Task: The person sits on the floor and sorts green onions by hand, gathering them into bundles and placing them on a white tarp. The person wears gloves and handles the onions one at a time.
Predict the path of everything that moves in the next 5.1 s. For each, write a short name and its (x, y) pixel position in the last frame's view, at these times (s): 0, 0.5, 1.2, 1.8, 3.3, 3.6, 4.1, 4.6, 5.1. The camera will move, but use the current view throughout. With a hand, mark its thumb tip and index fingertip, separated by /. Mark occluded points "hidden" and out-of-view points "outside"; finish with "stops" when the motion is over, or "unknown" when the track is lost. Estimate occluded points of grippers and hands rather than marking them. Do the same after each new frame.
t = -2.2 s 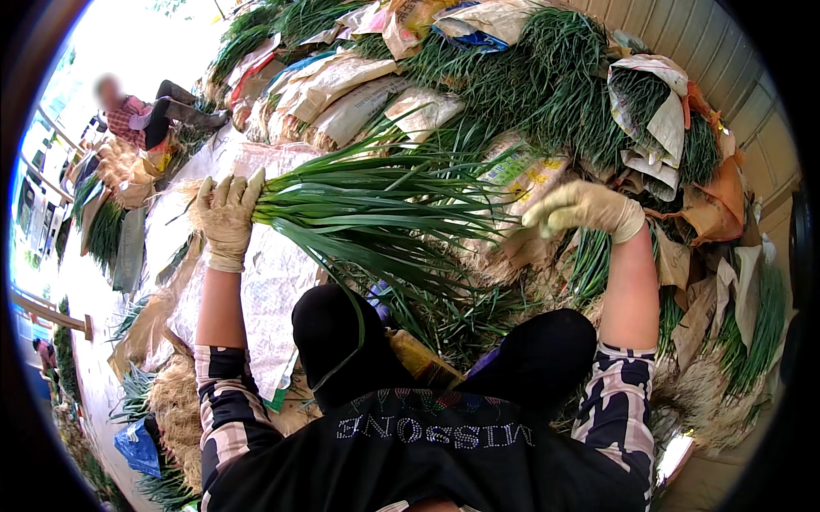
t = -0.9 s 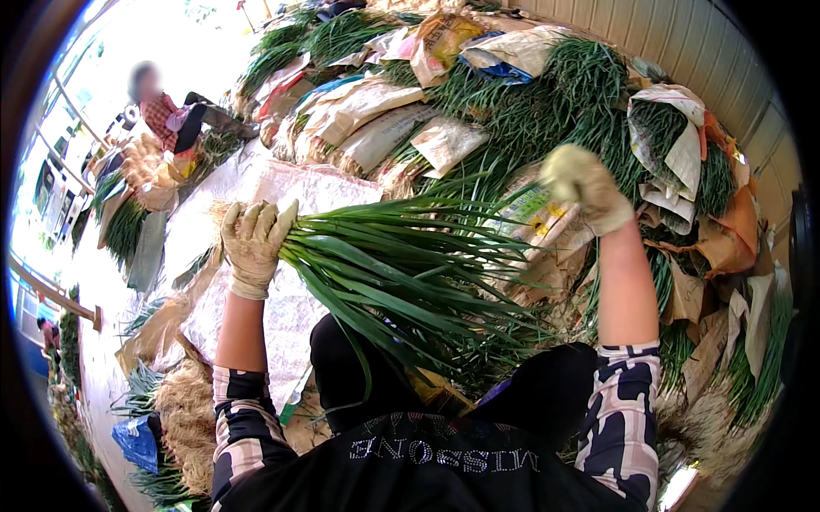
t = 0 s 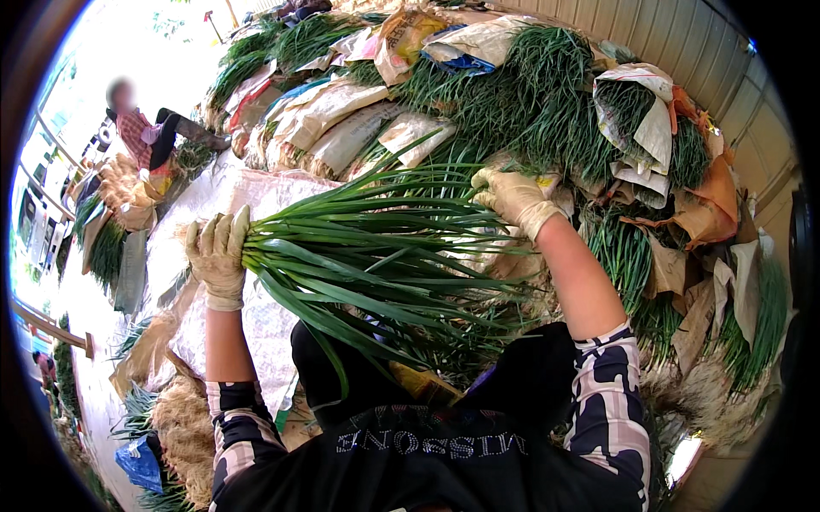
large bunch of green onions: (346, 250) (350, 254) (340, 261) (346, 264) (331, 252) (333, 246) (334, 251) (333, 243) (325, 244)
left hand: (246, 226)/(245, 205) (250, 228)/(251, 208) (233, 230)/(230, 212) (243, 233)/(243, 213) (229, 234)/(225, 213) (232, 242)/(228, 217) (239, 247)/(236, 222) (240, 252)/(237, 229) (233, 256)/(229, 232)
right hand: (481, 198)/(480, 183) (485, 181)/(480, 184) (474, 203)/(474, 184) (460, 179)/(464, 184) (433, 216)/(442, 192) (436, 208)/(446, 185) (439, 213)/(426, 204) (554, 136)/(544, 140) (450, 189)/(453, 168)

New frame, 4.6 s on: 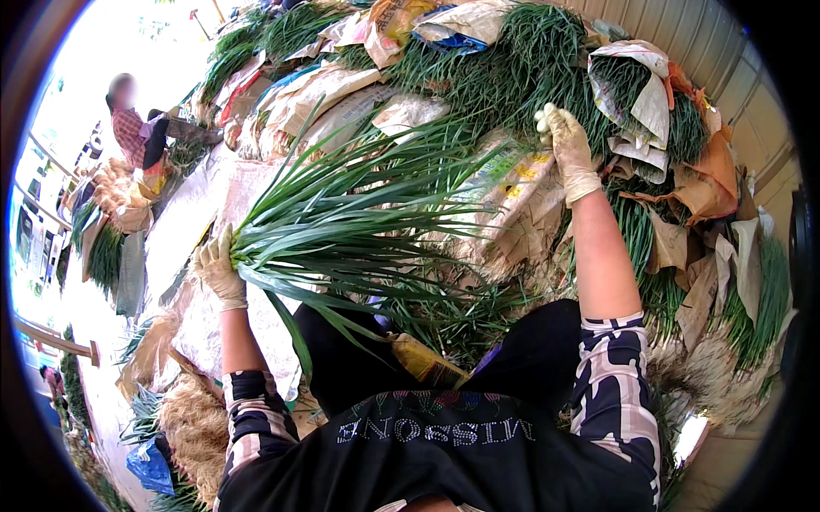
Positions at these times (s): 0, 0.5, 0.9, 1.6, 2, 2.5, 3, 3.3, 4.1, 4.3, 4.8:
large bunch of green onions: (327, 228) (319, 229) (324, 219) (345, 218) (335, 212) (339, 211) (314, 209) (313, 208) (259, 185) (263, 186) (280, 179)
left hand: (233, 245)/(229, 221) (226, 249)/(221, 225) (235, 254)/(229, 231) (252, 252)/(254, 230) (247, 247)/(249, 226) (249, 250)/(249, 227) (239, 251)/(233, 232) (241, 252)/(235, 236) (250, 270)/(246, 266) (253, 272)/(249, 265) (270, 267)/(270, 255)
right hand: (545, 108)/(536, 114) (442, 166)/(444, 145) (436, 163)/(441, 129) (515, 117)/(505, 120) (490, 136)/(494, 124) (458, 111)/(453, 114) (466, 131)/(470, 118) (446, 146)/(443, 148) (446, 260)/(457, 258) (458, 229)/(476, 235) (463, 164)/(459, 148)

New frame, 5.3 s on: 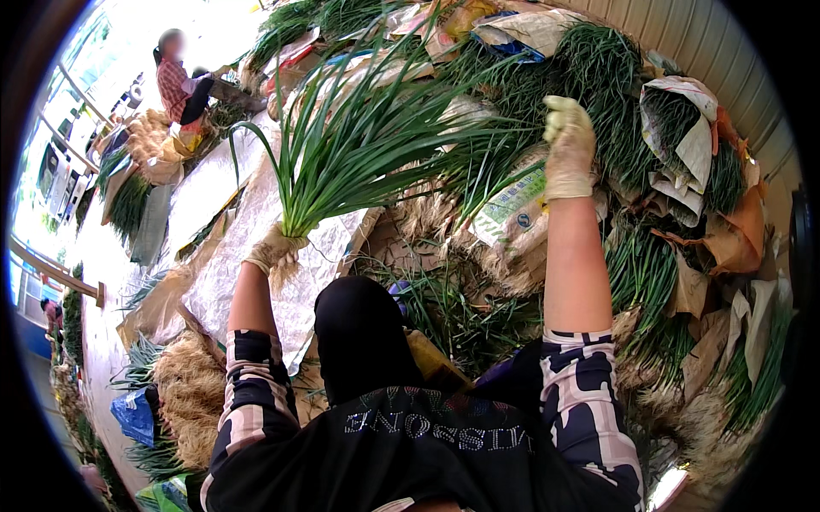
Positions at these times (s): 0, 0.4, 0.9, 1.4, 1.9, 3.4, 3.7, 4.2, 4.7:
large bunch of green onions: (336, 156) (354, 157) (314, 158) (341, 135) (399, 146) (266, 211) (211, 213) (258, 254) (358, 235)
left hand: (309, 240)/(308, 233) (322, 245)/(322, 236) (324, 225)/(333, 214) (332, 192)/(360, 180) (383, 188)/(409, 189) (305, 186)/(316, 183) (279, 213)/(289, 211) (327, 274)/(329, 277) (304, 288)/(304, 292)
right hand: (555, 102)/(536, 107) (436, 174)/(441, 171) (472, 242)/(481, 218) (407, 204)/(390, 199) (409, 174)/(403, 168) (363, 223)/(358, 208) (465, 216)/(469, 217) (589, 252)/(588, 260) (501, 308)/(497, 291)

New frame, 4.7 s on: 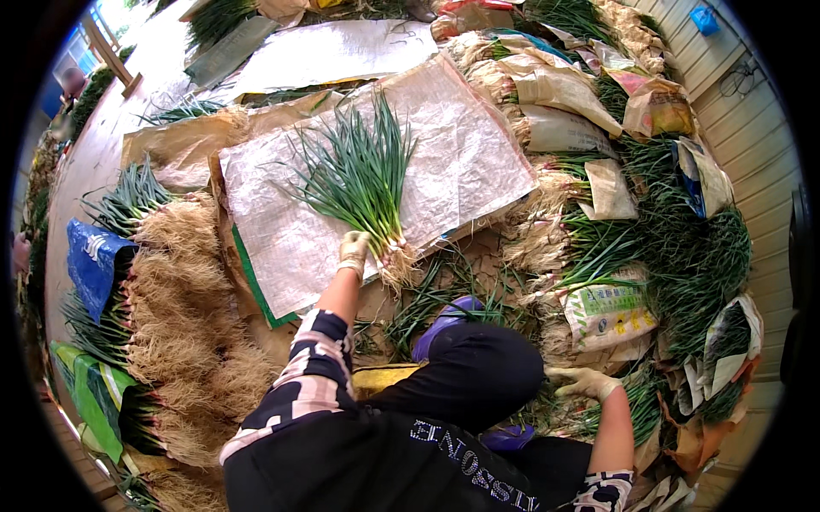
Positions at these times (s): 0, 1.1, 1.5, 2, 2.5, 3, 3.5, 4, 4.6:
small bunch of green onions: hidden hidden hidden (598, 416) (590, 387) (591, 382) (610, 392) (612, 396) (605, 365)
left hand: (369, 231)/(364, 233) outside outside (583, 394)/(581, 389) (572, 393)/(573, 390) (564, 386)/(578, 371) (572, 390)/(582, 385) (607, 391)/(609, 398) (591, 403)/(590, 401)
right hand: (555, 391)/(554, 369) (548, 461)/(547, 457) (587, 441)/(590, 443) (579, 420)/(571, 417) (590, 418)/(586, 416) (595, 402)/(597, 397) (591, 390)/(612, 391) (599, 418)/(593, 420) (560, 456)/(560, 457)

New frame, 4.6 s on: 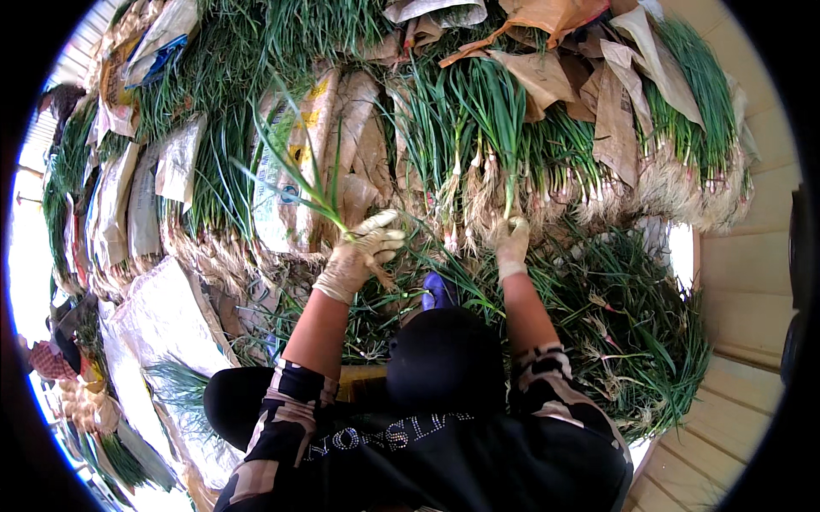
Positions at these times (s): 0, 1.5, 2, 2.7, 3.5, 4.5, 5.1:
small bunch of green onions: (327, 207) (312, 203) (286, 206) (328, 208) (349, 206) (362, 196) (349, 202)
left hand: (381, 228)/(391, 215) (319, 232)/(328, 218) (305, 232)/(308, 217) (367, 226)/(379, 212) (382, 236)/(391, 214) (392, 231)/(390, 229) (345, 249)/(361, 237)
right hand: (500, 221)/(504, 220) (459, 153)/(465, 154) (402, 251)/(400, 248) (459, 198)/(460, 194) (441, 213)/(429, 206) (435, 193)/(426, 204) (368, 206)/(366, 176)

